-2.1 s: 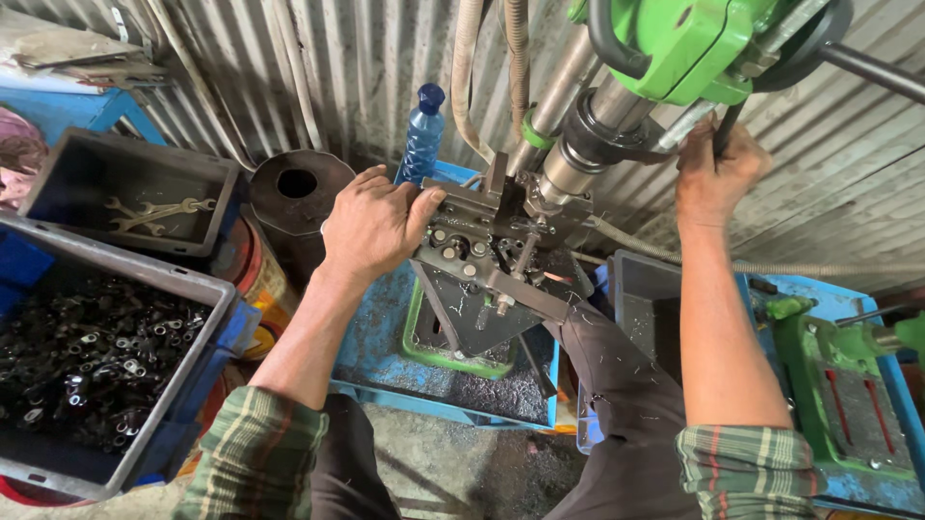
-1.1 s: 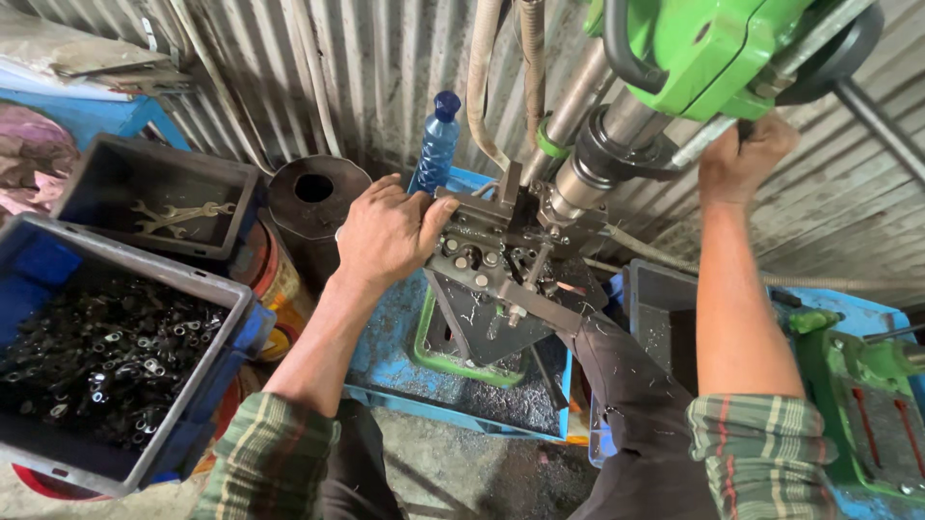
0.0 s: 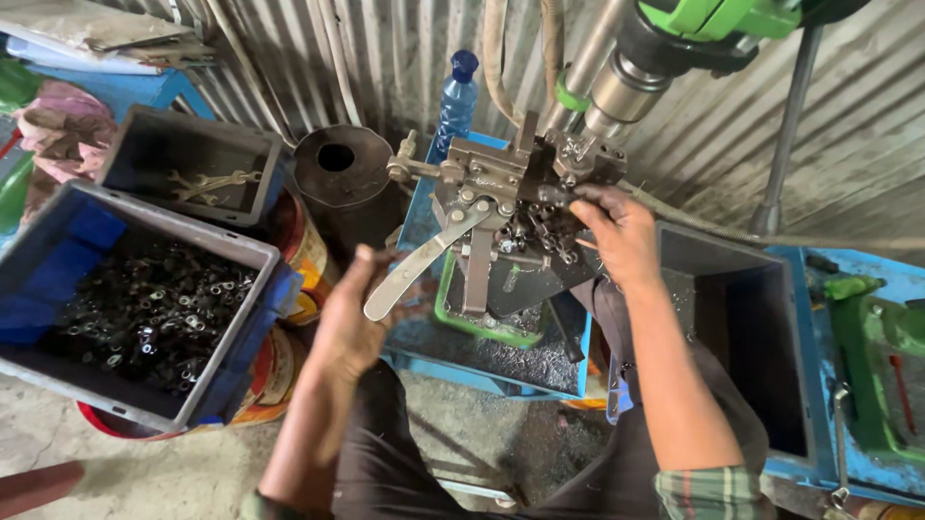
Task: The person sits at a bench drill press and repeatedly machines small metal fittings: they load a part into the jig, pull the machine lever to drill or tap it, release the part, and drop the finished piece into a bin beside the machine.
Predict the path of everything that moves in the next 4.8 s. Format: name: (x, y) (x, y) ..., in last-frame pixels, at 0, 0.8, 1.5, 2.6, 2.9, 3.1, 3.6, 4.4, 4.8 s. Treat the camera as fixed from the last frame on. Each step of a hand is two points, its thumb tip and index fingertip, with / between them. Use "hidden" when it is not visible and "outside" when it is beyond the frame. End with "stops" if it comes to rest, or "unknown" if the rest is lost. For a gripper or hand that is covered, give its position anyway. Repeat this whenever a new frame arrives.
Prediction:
drill press feed handle: (788, 130) (788, 130) (788, 130) (788, 130) (788, 130) (788, 130) (886, 86) (785, 85) (783, 85)
flat steel clamp lever: (422, 260) (414, 262) (414, 262) (408, 246) (405, 198) hidden hidden hidden hidden
small metal fitting: (556, 195) (192, 295) hidden hidden hidden hidden hidden hidden hidden
small metal fitting: hidden (532, 247) (632, 241) (540, 190) hidden hidden hidden hidden hidden
left hand: (365, 244)/(410, 249) (195, 302)/(225, 294) (598, 331)/(602, 323) (438, 216)/(408, 175) (444, 166)/(426, 146) (450, 164)/(427, 169) (471, 159)/(443, 176) stops
right hand: (576, 211)/(575, 198) (515, 252)/(526, 222) (645, 244)/(643, 230) (555, 201)/(558, 189) (609, 217)/(622, 200) unknown

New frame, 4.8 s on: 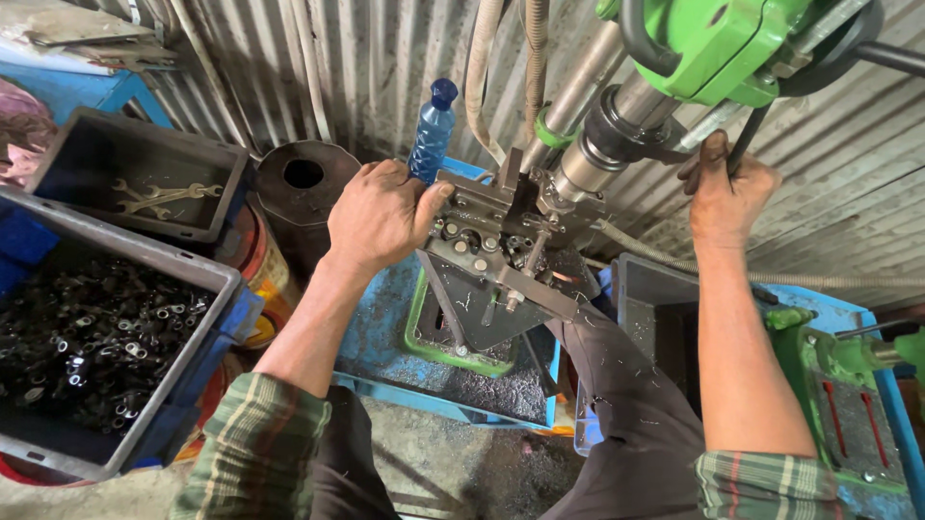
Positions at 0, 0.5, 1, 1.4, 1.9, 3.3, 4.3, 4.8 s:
drill press feed handle: (746, 137) (746, 139) (745, 137) (745, 134) (745, 134) (753, 187) (753, 187) hidden
left hand: (448, 190)/(417, 207) (446, 191)/(414, 210) (446, 190)/(414, 210) (446, 189)/(413, 210) (446, 189)/(413, 209) (347, 267)/(369, 257) (365, 349)/(375, 343) (286, 342)/(309, 344)
right hand: (713, 134)/(691, 172) (714, 129)/(695, 168) (719, 124)/(700, 163) (724, 125)/(703, 161) (723, 127)/(706, 154) (579, 233)/(583, 226) (534, 334)/(540, 310) (564, 295)/(573, 279)

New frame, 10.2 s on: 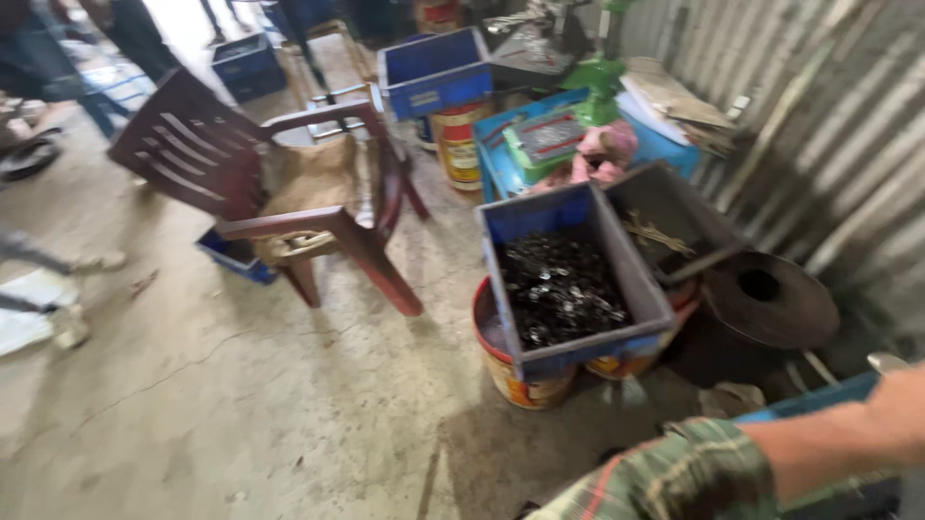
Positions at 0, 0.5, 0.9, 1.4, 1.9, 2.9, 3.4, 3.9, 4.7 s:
left hand: outside outside outside/(919, 400) outside/(905, 389) outside/(896, 384) (768, 344)/(789, 381) outside (621, 284)/(628, 289) outside

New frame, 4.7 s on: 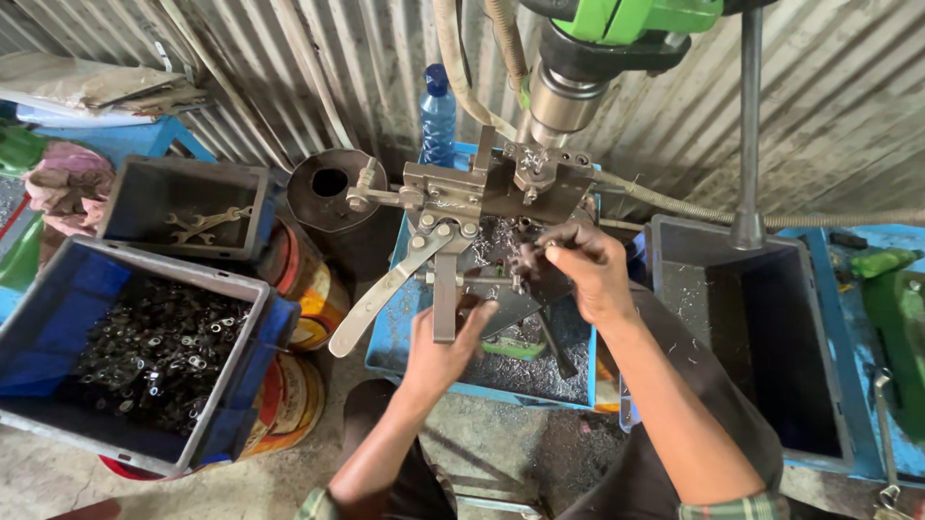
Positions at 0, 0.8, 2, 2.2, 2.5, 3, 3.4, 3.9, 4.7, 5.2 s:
drill press feed handle: (750, 127) (750, 127) (767, 125) (784, 115) (782, 102) (807, 62) (778, 59) (769, 65) (762, 68) (758, 66)
steel jig swing arm: (444, 298) (446, 296) (525, 272) stops
small metal fitting: (529, 257) (531, 217) hidden hidden hidden hidden hidden hidden hidden hidden
left hand: (487, 310)/(481, 294) (472, 361)/(467, 337) (424, 187)/(410, 184) (437, 183)/(419, 190) (445, 178)/(425, 195) (459, 173)/(436, 192) (450, 175)/(423, 198) (441, 180)/(418, 197) (435, 181)/(411, 201) (432, 181)/(408, 202)
right hand: (547, 251)/(543, 240) (553, 226)/(551, 216) (823, 198)/(780, 206) outside outside/(908, 172) (742, 95)/(729, 149) (736, 65)/(725, 127) (727, 69)/(717, 125) (721, 66)/(712, 116) (722, 57)/(714, 103)

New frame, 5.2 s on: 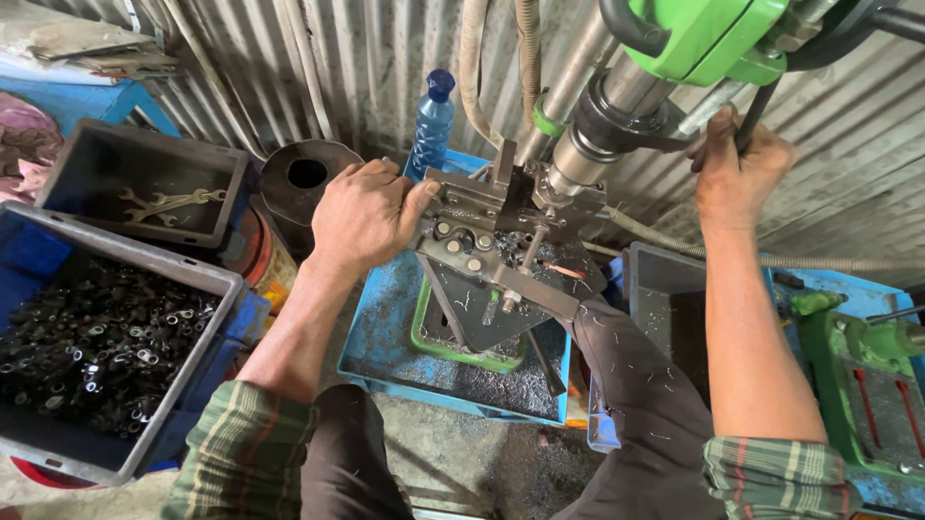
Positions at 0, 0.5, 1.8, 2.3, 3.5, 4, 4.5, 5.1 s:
drill press feed handle: (753, 116) (753, 115) (749, 106) (758, 101) (771, 173) stops
flat steel clamp lever: hidden hidden hidden hidden (388, 293) (388, 293) (388, 293) (368, 283)
small metal fitting: hidden hidden hidden hidden hidden (522, 286) (533, 291) (528, 230)
left hand: (434, 186)/(404, 205) (431, 186)/(401, 206) (429, 183)/(400, 204) (428, 186)/(400, 205) (449, 340)/(479, 330) (175, 349)/(218, 338) (326, 308)/(323, 279) (428, 244)/(389, 197)
right hand: (721, 103)/(705, 144) (722, 102)/(705, 143) (730, 98)/(709, 124) (736, 82)/(743, 91) (542, 297)/(537, 281) (521, 305)/(527, 288) (530, 303)/(535, 277) (544, 238)/(548, 226)

